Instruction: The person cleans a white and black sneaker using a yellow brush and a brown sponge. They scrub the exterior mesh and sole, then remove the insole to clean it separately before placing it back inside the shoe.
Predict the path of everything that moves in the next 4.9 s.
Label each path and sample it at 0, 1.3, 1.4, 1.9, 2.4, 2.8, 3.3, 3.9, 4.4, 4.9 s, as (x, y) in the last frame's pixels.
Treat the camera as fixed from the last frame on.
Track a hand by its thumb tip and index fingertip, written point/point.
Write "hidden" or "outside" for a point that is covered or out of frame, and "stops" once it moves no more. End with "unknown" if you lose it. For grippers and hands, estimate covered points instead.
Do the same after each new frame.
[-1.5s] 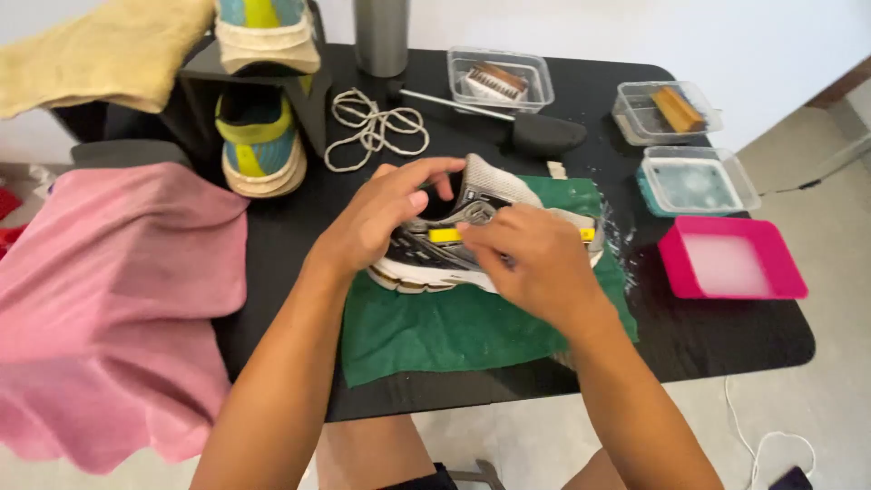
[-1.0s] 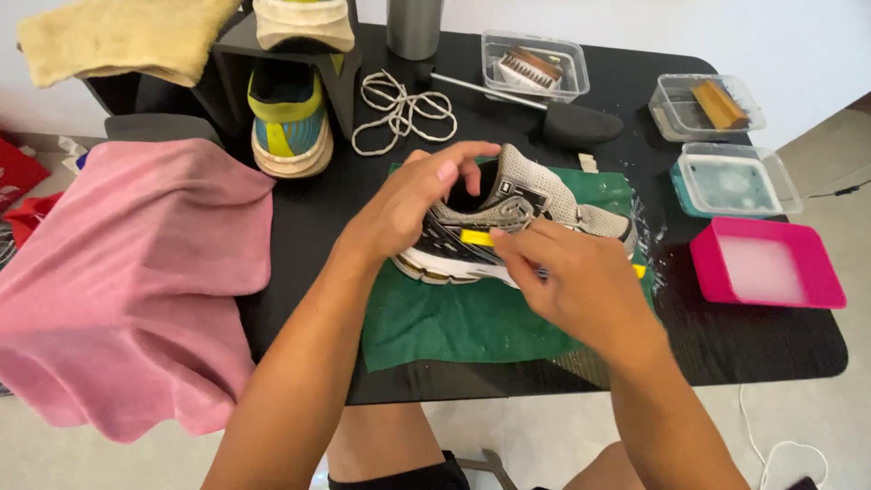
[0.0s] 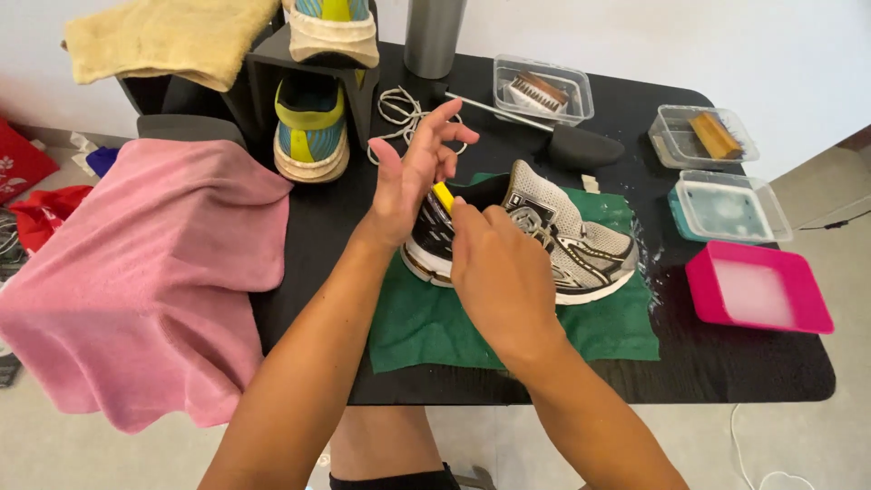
grey, white and black sneaker: (538, 238) (532, 239) (535, 241) (538, 247) (535, 256) (546, 255) (531, 259) (543, 243) stops
yellow toothbrush-style brush: (453, 208) (622, 308) (640, 315) (608, 302) (747, 246) (741, 230) (764, 225) (767, 236) (608, 283) (591, 300)
left hand: (370, 144)/(460, 105) (512, 205)/(456, 229) (513, 208)/(457, 231) (514, 215)/(457, 237) (520, 246)/(472, 252) (545, 275)/(498, 258) (528, 289)/(472, 281) (540, 233)/(494, 246) (535, 234)/(500, 244) (536, 242)/(501, 250)
right hand: (462, 227)/(456, 217) (605, 303)/(599, 304) (620, 311)/(613, 307) (595, 300)/(583, 289) (746, 268)/(734, 241) (756, 236)/(741, 229) (774, 239)/(761, 237) (771, 247)/(774, 230) (596, 281)/(593, 282) (583, 308)/(577, 307)

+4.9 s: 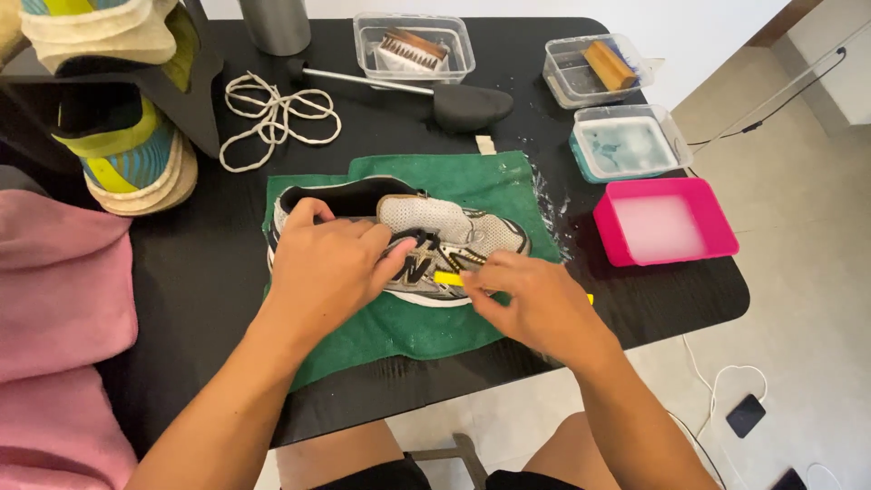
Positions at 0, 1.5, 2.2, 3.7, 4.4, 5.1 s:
grey, white and black sneaker: (408, 242) (409, 244) (409, 245) (413, 245) (406, 246) (398, 262)
yellow toothbrush-style brush: (483, 284) (498, 268) (536, 263) (556, 276) (540, 248) (540, 245)
left hand: (404, 238)/(370, 254) (403, 243)/(369, 262) (405, 244)/(369, 262) (403, 249)/(367, 271) (392, 283)/(338, 293) (388, 324)/(354, 331)
right hand: (476, 294)/(469, 295) (502, 281)/(494, 287) (528, 272)/(518, 268) (544, 282)/(546, 286) (538, 251)/(532, 256) (536, 252)/(530, 252)

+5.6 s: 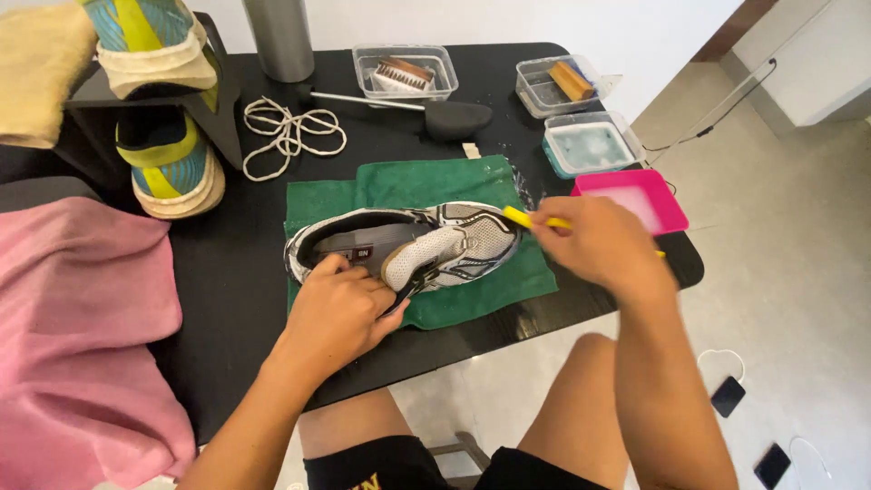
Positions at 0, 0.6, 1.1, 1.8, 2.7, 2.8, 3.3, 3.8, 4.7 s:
grey, white and black sneaker: (408, 250) (404, 262) (395, 262) (393, 266) (389, 254) (386, 252) (406, 252) (429, 254) (363, 54)
yellow toothbrush-style brush: (551, 222) (474, 214) (470, 245) (350, 233) (373, 217) (337, 233) (427, 214) (460, 199) (448, 65)
left hand: (405, 306)/(381, 312) (413, 323)/(390, 327) (418, 327)/(376, 272) (407, 326)/(371, 279) (394, 320)/(368, 272) (394, 317)/(365, 271) (402, 314)/(374, 273) (369, 225)/(394, 249) outside/(318, 75)
right hand: (543, 233)/(538, 230) (467, 226)/(458, 218) (458, 256)/(446, 254) (343, 243)/(353, 248) (361, 229)/(357, 235) (327, 240)/(317, 243) (423, 234)/(406, 225) (466, 212)/(432, 201) (460, 78)/(455, 73)

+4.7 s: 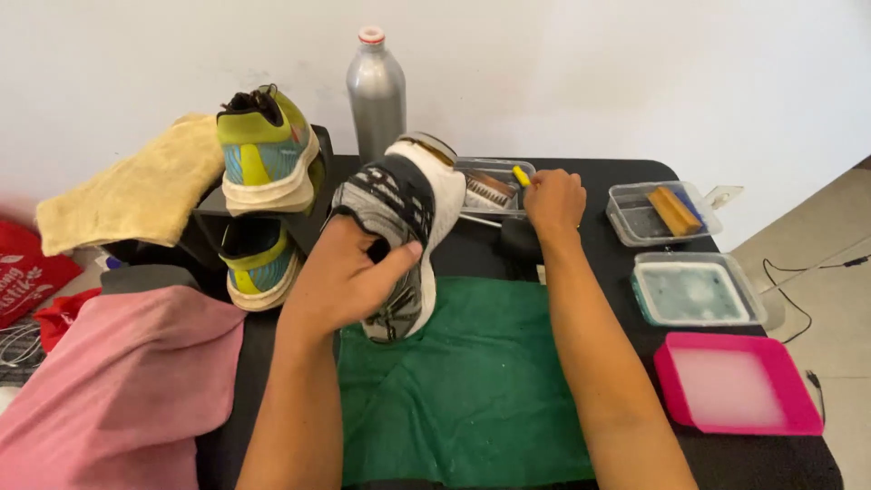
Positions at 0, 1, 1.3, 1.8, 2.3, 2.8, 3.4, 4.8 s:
grey, white and black sneaker: (406, 229) (356, 222) (365, 245) (363, 245) (419, 259) (428, 276) (451, 277) (426, 276)
yellow toothbrush-style brush: (525, 180) hidden hidden hidden hidden hidden (529, 202) (529, 202)
brown wooden brush with dark bristles: (487, 185) (474, 181) (488, 159) (490, 160) (491, 159) (492, 157) (593, 176) (730, 262)
left hand: (361, 184)/(359, 243) (300, 167)/(286, 245) (316, 178)/(305, 258) (308, 175)/(296, 253) (421, 207)/(390, 277) (445, 229)/(398, 293) (438, 231)/(386, 280) (410, 208)/(363, 264)
right hand: (536, 191)/(532, 186) (482, 198)/(491, 185) (495, 181)/(501, 164) (500, 185)/(503, 169) (498, 178)/(505, 161) (475, 172)/(493, 166) (604, 186)/(620, 176) (724, 285)/(744, 267)

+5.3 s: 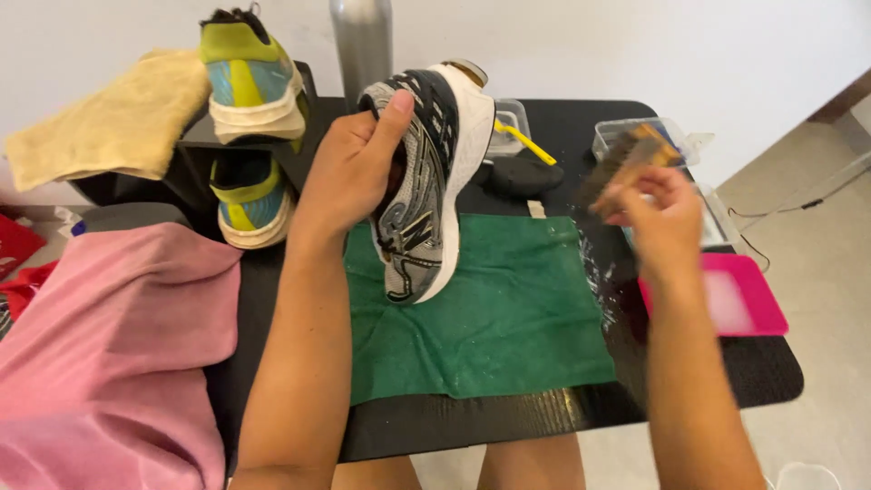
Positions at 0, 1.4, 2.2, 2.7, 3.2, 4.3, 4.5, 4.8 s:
grey, white and black sneaker: (425, 184) (400, 187) (395, 181) (402, 179) (399, 161) (397, 181) stops
brown wooden brush with dark bristles: (626, 170) (443, 213) (432, 205) (435, 237) (418, 220) (407, 309) (423, 265) (410, 306)
left hand: (408, 98)/(358, 156) (382, 87)/(362, 173) (365, 78)/(351, 162) (381, 91)/(376, 170) (364, 84)/(372, 161) (372, 93)/(390, 167) (372, 92)/(376, 172) (392, 96)/(352, 162)
right hand: (615, 194)/(633, 177) (426, 235)/(455, 183) (416, 232)/(444, 171) (421, 260)/(444, 213) (413, 252)/(423, 198) (434, 322)/(405, 311) (457, 273)/(428, 262) (426, 319)/(408, 306)

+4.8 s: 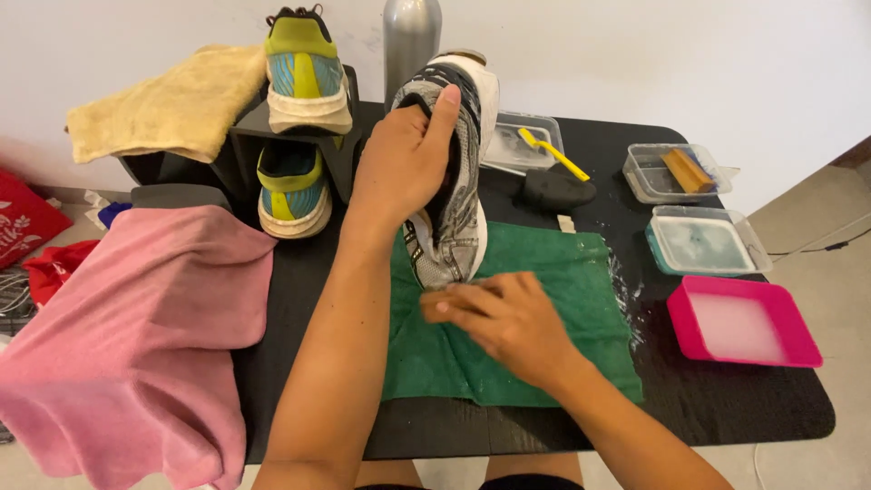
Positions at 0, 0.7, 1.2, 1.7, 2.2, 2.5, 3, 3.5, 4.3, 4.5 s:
grey, white and black sneaker: (453, 177) (466, 173) (455, 173) (460, 183) (471, 194) (486, 225) (481, 231) (471, 208) (479, 228) (481, 196)
brown wooden brush with dark bristles: (442, 305) (423, 291) (419, 269) (473, 253) (512, 227) (568, 126) (559, 119) (554, 166) (544, 140) (501, 248)
left hand: (456, 92)/(409, 153) (476, 114)/(442, 177) (467, 106)/(433, 171) (447, 102)/(421, 151) (463, 102)/(432, 157) (502, 113)/(479, 181) (462, 115)/(474, 198) (413, 117)/(468, 182) (395, 111)/(522, 182) (389, 96)/(521, 174)
right hand: (457, 320)/(441, 305) (450, 316)/(423, 288) (449, 286)/(414, 277) (463, 281)/(493, 231) (496, 253)/(535, 210) (559, 144)/(591, 95) (557, 128)/(579, 88) (527, 181)/(560, 147) (513, 170)/(546, 127) (486, 271)/(503, 237)

